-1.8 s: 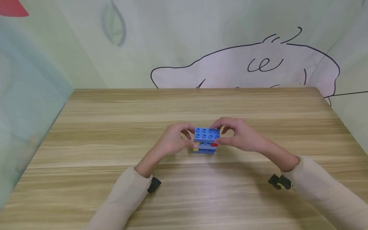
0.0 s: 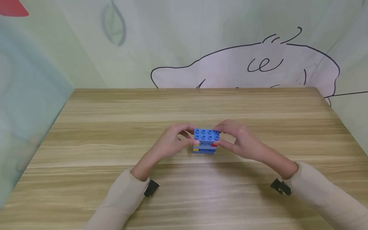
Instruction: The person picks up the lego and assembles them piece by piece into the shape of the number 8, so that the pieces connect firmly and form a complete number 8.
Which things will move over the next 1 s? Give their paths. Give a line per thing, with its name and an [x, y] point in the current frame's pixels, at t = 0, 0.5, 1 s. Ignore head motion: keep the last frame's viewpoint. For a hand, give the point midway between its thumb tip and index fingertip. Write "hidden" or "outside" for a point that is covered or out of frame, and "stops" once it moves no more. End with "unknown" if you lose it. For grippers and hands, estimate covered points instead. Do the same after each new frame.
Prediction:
left hand: [192, 136] [191, 136] [188, 127]
right hand: [206, 138] [208, 137] [207, 127]

